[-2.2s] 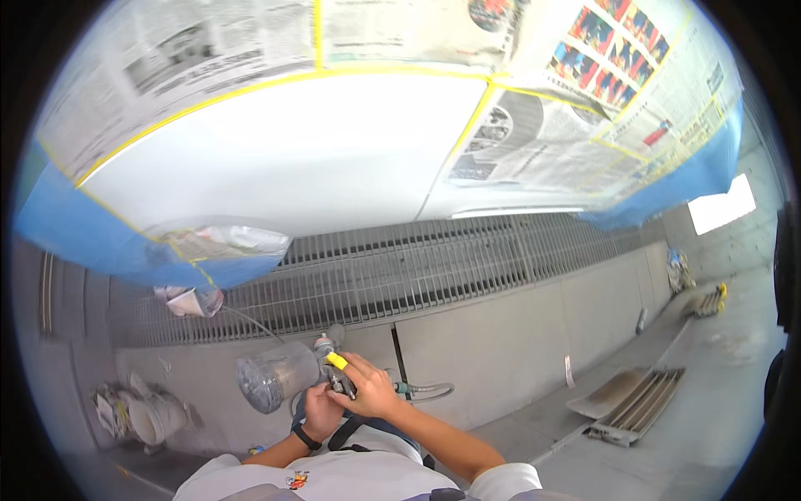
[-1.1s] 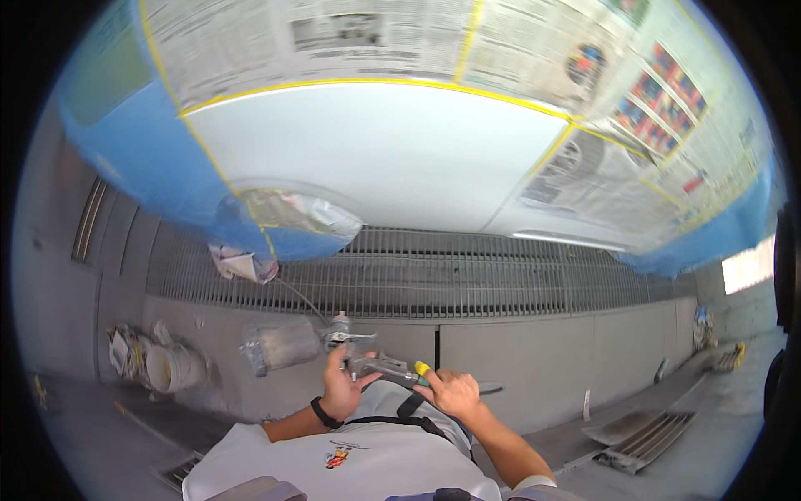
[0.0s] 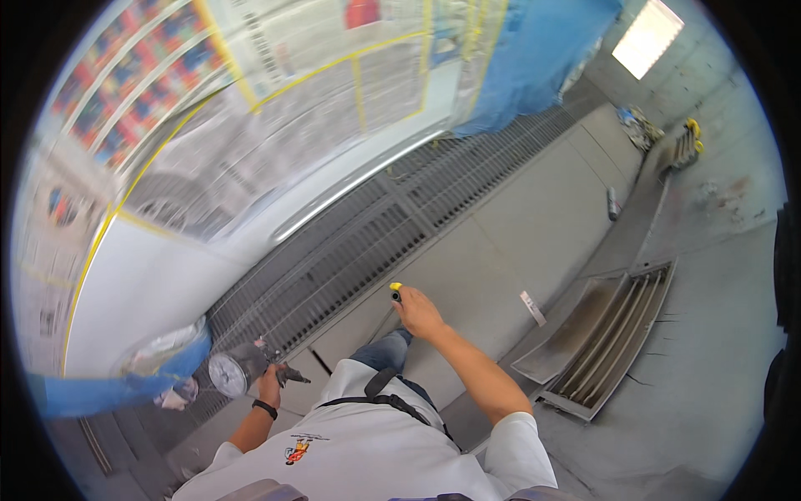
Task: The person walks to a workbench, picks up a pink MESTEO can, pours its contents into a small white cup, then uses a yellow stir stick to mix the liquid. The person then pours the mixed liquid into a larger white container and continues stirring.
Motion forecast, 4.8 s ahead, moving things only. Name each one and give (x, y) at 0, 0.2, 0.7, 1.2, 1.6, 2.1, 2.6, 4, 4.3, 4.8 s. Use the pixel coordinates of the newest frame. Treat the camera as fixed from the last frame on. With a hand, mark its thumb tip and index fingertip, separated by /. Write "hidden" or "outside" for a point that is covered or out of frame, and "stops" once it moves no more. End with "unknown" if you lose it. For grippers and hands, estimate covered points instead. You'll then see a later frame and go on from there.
spray gun with paint cup: (254, 368) (293, 335) (384, 260) (494, 226) (536, 141) (579, 109) (588, 101) (632, 95) (638, 104) (663, 143)
air hose: (392, 308) (407, 283) (460, 250) (460, 250) hidden hidden hidden hidden hidden hidden
gray paint booth door: hidden hidden hidden hidden hidden (688, 114) (688, 114) (705, 120) (710, 143) (712, 164)
round gray paint cup lid: (228, 373) (266, 336) (373, 250) (491, 219) (534, 136) (575, 101) (587, 99) (632, 94) (639, 105) (664, 144)
left hand: (274, 363)/(282, 366) (318, 333)/(323, 336) (404, 271)/(401, 279) (509, 240)/(505, 240) (547, 154)/(542, 156) (589, 122)/(586, 125) (595, 114)/(593, 113) (633, 97)/(632, 98) (639, 106)/(638, 107) (664, 145)/(665, 147)
right hand: (396, 305)/(400, 293) (446, 276)/(451, 267) (542, 314)/(543, 315) (613, 191)/(610, 194) (632, 205)/(631, 209) (644, 157)/(642, 162) (652, 125)/(651, 129) (700, 113)/(701, 117) (713, 137)/(715, 141) (725, 170)/(725, 169)

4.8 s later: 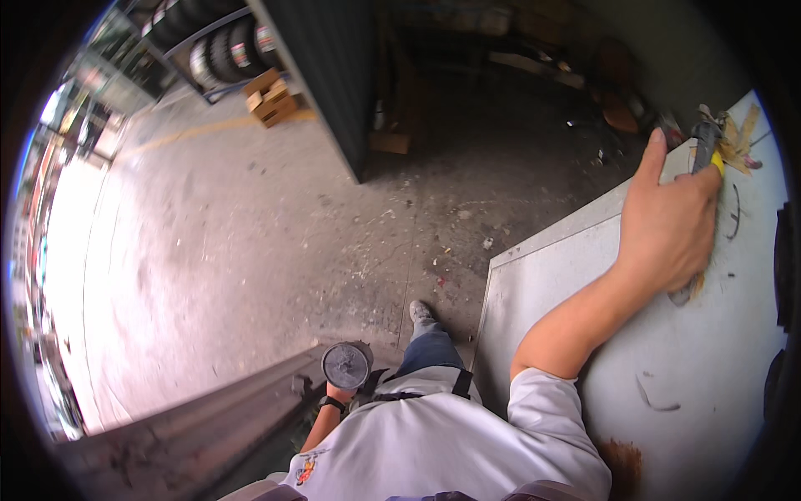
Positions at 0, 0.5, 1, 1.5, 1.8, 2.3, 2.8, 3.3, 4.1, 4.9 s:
spray gun with paint cup: (347, 371) (387, 196) (497, 174) (480, 210) (468, 209) (475, 241) (465, 232) (549, 261) (652, 202) (700, 168)
gray paint booth door: (651, 313) (686, 364) (672, 414) outside (233, 496) outside outside (437, 492) hidden hidden
round gray paint cup lid: (345, 366) (390, 190) (511, 171) (498, 208) (486, 206) (497, 240) (479, 229) (563, 249) (656, 200) (700, 166)
left hand: (354, 369)/(352, 357) (379, 214)/(378, 215) (472, 175)/(474, 173) (447, 202)/(450, 201) (434, 204)/(437, 201) (444, 227)/(448, 225) (437, 229)/(440, 227) (530, 273)/(521, 274) (640, 172)/(638, 176) (693, 133)/(690, 132)
right hand: (659, 130)/(696, 177) (687, 226)/(705, 255) (672, 263)/(657, 298) (407, 447)/(438, 447) (214, 461)/(191, 475) (359, 476)/(352, 483) outside (497, 282)/(525, 303) (640, 195)/(644, 192) (698, 171)/(700, 169)

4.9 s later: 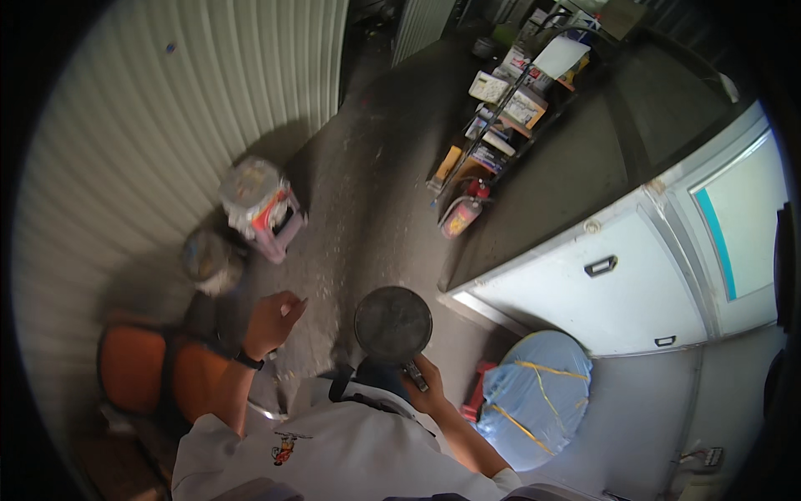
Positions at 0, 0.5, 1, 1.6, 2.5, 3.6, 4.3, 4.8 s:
spray gun with paint cup: (398, 338) (408, 148) (435, 71) (450, 33) (509, 34) (529, 49) (525, 52) (529, 43)
round gray paint cup lid: (393, 324) (400, 149) (431, 75) (445, 37) (513, 39) (532, 58) (524, 60) (532, 42)
left hand: (303, 303)/(297, 309) outside outside outside outside (523, 39)/(526, 41) (531, 37)/(539, 37) (528, 37)/(535, 39)
right hand: (404, 375)/(401, 354) (414, 182)/(416, 171) (432, 85)/(437, 79) (453, 43)/(456, 39) (498, 35)/(504, 35) (518, 49)/(521, 49) (518, 52)/(522, 53) (528, 43)/(535, 48)

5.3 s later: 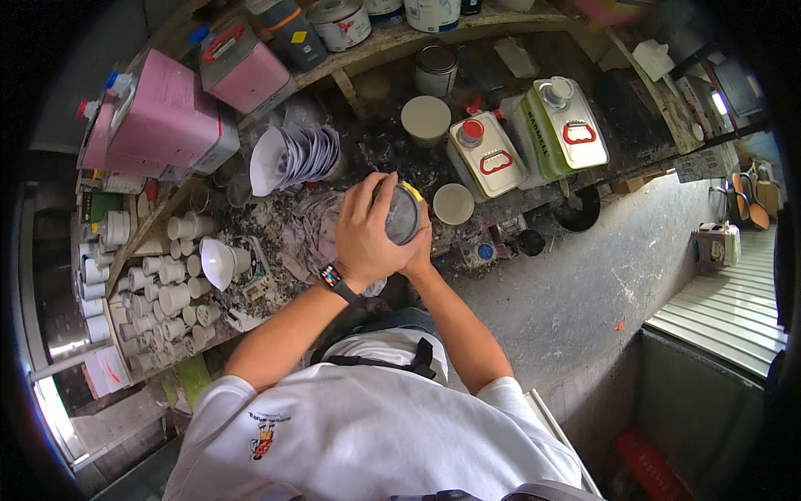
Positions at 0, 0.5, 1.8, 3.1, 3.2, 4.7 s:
spray gun with paint cup: (403, 225) (408, 231) (372, 233) stops
round gray paint cup lid: (396, 214) (400, 219) (353, 225) stops
white paper cone strainer: (218, 263) (218, 263) (227, 260) (392, 214) stops
left hand: (422, 232)/(401, 176) (399, 254)/(408, 180) (288, 311)/(286, 299) (296, 312)/(279, 285) (296, 311)/(278, 284) (283, 330)/(276, 311)
right hand: (375, 233)/(403, 194) (379, 238)/(410, 196) (253, 293)/(254, 282) (436, 268)/(448, 277) (434, 274)/(446, 283) (222, 171)/(229, 130)

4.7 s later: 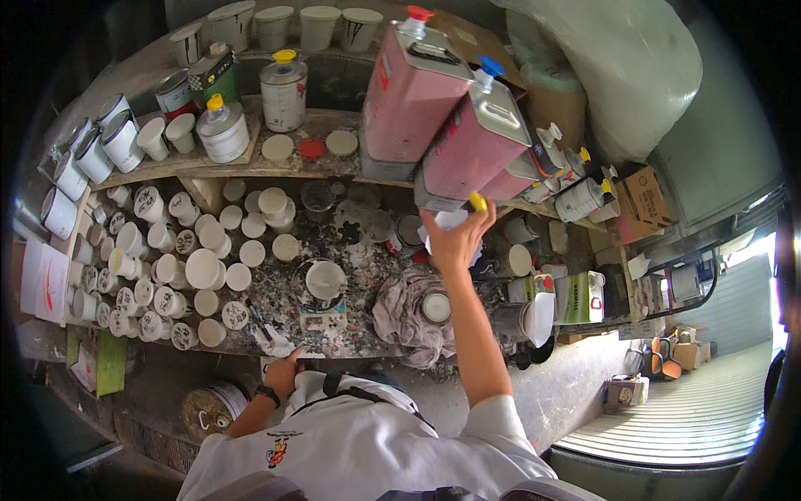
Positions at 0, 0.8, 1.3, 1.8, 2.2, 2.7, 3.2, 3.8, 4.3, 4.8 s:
pink MESTEO can: (408, 100) (413, 97) (426, 131) (449, 295) (433, 365) (405, 355) (388, 352) (390, 346) (410, 350) (408, 346)
red can cap: (419, 14) (430, 16) (436, 34) hidden hidden hidden hidden hidden (289, 324) (289, 324)
left hand: (301, 370)/(299, 347) (286, 361)/(283, 347) (276, 293)/(279, 269) (402, 231)/(428, 208) (394, 298)/(372, 279) (312, 254)/(326, 243) (339, 368)/(350, 356) (307, 345)/(303, 327) (352, 353)/(353, 322) (345, 350)/(347, 317)
right hand: (431, 214)/(478, 200) (388, 108)/(480, 102) (409, 148)/(507, 130) (449, 350)/(541, 283) (417, 422)/(509, 380) (398, 413)/(466, 369) (385, 398)/(454, 351) (390, 393)/(463, 348) (402, 403)/(473, 361) (401, 402)/(469, 353)

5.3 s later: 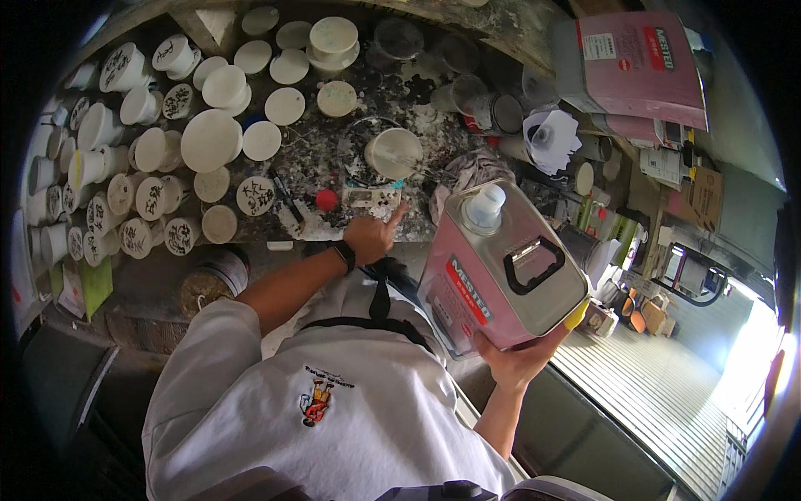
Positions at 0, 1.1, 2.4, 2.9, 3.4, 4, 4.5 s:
pink MESTEO can: (501, 269) (477, 275) stops
left hand: (392, 240)/(403, 204) (431, 256)/(450, 266) (434, 252)/(460, 264) stops
right hand: (477, 331)/(560, 293) (471, 316)/(547, 257) (472, 307)/(539, 244) (473, 310)/(547, 243) stops

